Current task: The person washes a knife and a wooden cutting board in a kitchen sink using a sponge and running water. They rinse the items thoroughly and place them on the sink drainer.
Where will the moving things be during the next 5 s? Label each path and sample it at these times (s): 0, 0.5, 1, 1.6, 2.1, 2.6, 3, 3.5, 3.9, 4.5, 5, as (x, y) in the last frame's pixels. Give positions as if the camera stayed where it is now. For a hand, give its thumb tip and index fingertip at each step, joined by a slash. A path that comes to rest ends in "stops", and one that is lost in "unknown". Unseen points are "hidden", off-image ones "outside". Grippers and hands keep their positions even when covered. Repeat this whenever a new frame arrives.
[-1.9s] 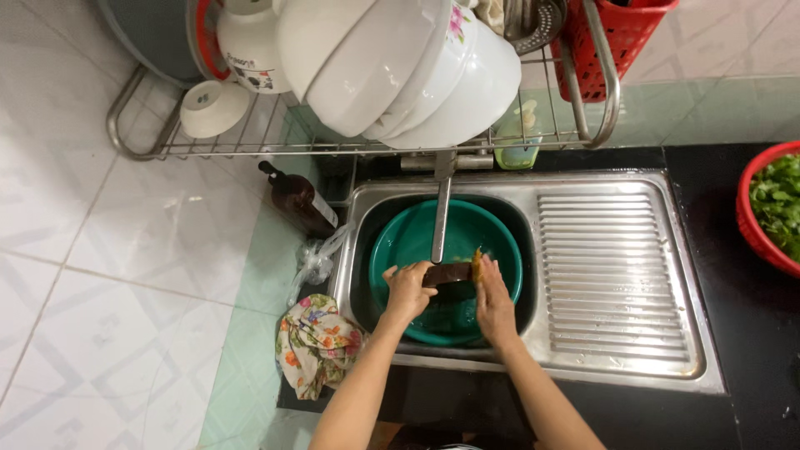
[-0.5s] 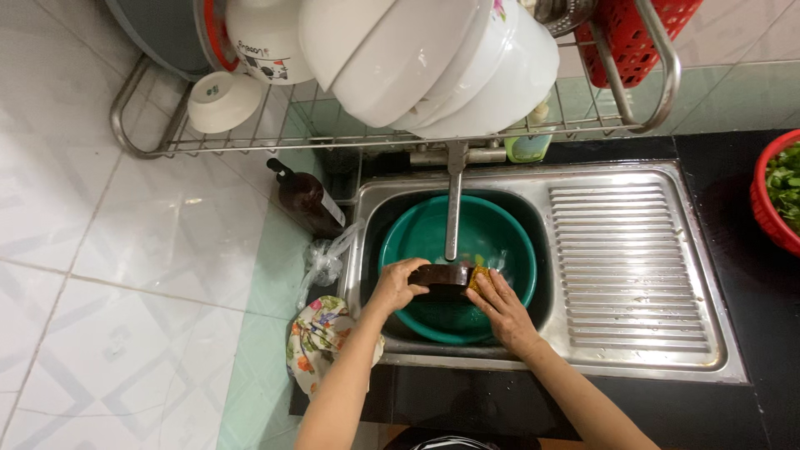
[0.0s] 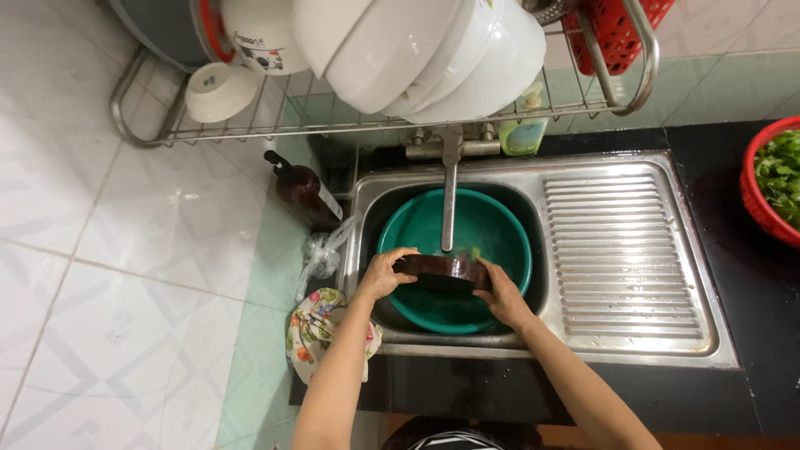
round dark wooden cutting board: (441, 271) (464, 275) (459, 266) (462, 270) (459, 271) (454, 277) (462, 274) (475, 272) (467, 279) (465, 268) (453, 274)
golden yellow scouring sponge: (479, 259) (515, 256) (474, 252) (518, 258) (489, 259) (473, 260) (497, 258) (509, 249) (494, 248) (450, 264) (487, 257)
left hand: (415, 281)/(417, 254) (460, 294)/(448, 265) (439, 288)/(436, 260) (432, 289)/(421, 264) (427, 290)/(425, 264) (435, 290)/(429, 267) (431, 284)/(424, 258) (444, 295)/(437, 272) (457, 296)/(444, 270) (428, 292)/(424, 272) (421, 290)/(413, 264)
right hand: (476, 292)/(481, 257) (475, 282)/(463, 253) (459, 282)/(440, 263) (492, 278)/(503, 241) (487, 283)/(477, 261) (472, 283)/(465, 258) (491, 292)/(500, 252) (507, 280)/(504, 247) (481, 283)/(465, 253) (452, 294)/(438, 272) (492, 287)/(493, 255)

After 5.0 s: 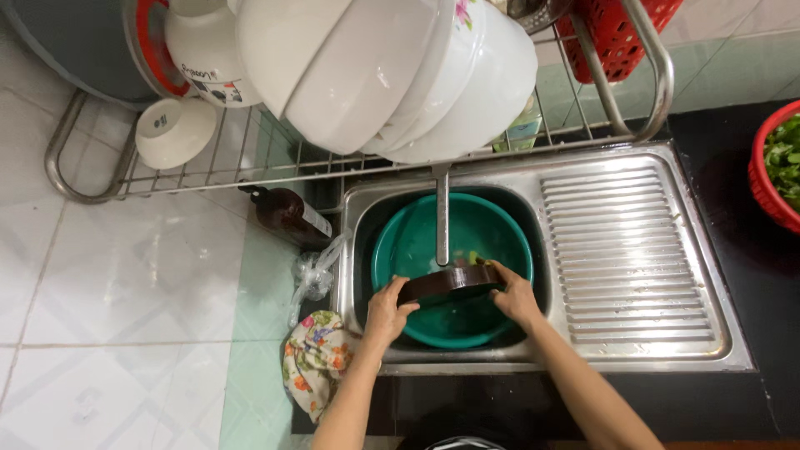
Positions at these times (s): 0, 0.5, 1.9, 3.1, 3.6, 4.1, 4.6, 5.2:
round dark wooden cutting board: (450, 285) (447, 300) (440, 277) (446, 254) (446, 250) (446, 260) (447, 260) (462, 262)
golden yellow scouring sponge: (485, 264) (491, 290) (472, 253) (473, 232) (475, 232) (479, 241) (482, 247) (522, 206)
left hand: (417, 305)/(408, 278) (408, 296)/(402, 268) (409, 281)/(395, 274) (436, 265)/(402, 244) (457, 275)/(424, 244) (442, 272)/(406, 279) (435, 281)/(398, 282) (441, 266)/(422, 274)
right hand: (492, 295)/(491, 261) (488, 326)/(477, 292) (485, 278)/(471, 248) (462, 282)/(452, 249) (459, 284)/(454, 250) (466, 289)/(465, 247) (479, 289)/(473, 263) (544, 221)/(528, 211)

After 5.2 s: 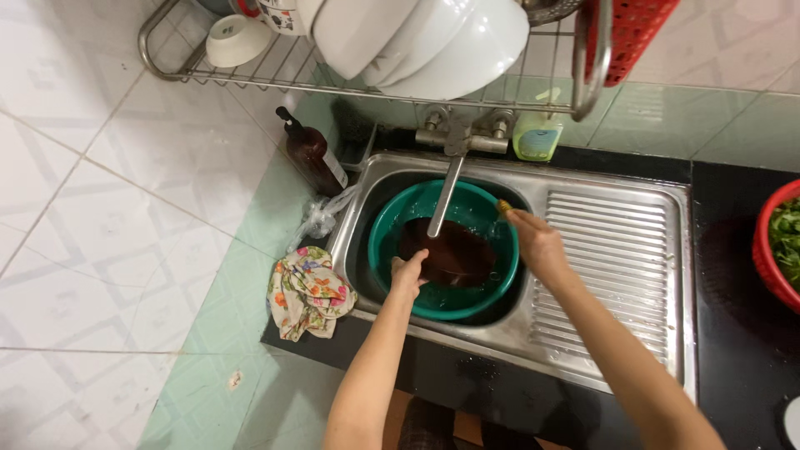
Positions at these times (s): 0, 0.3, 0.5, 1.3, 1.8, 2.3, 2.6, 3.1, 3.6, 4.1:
round dark wooden cutting board: (446, 254) (442, 267) (449, 273) (484, 270) (503, 266) (464, 263) (374, 257) (264, 277) (256, 275) (272, 266)
golden yellow scouring sponge: (506, 210) (578, 259) (594, 261) (575, 240) stops
left hand: (425, 251)/(408, 256) (418, 269)/(419, 273) (418, 280)/(421, 283) (428, 282)/(460, 303) (480, 306)/(444, 265) (446, 297)/(420, 278) (374, 297)/(344, 288) (287, 318)/(267, 327) (276, 317)/(258, 326) (276, 316)/(245, 325)
right hand: (523, 229)/(511, 216) (578, 280)/(560, 259) (547, 287)/(545, 263) (506, 257)/(513, 251) (519, 242)/(530, 243) (465, 244)/(481, 244) (351, 233)/(364, 223) (222, 250)/(233, 239) (206, 245)/(201, 203) (298, 247)/(300, 212)

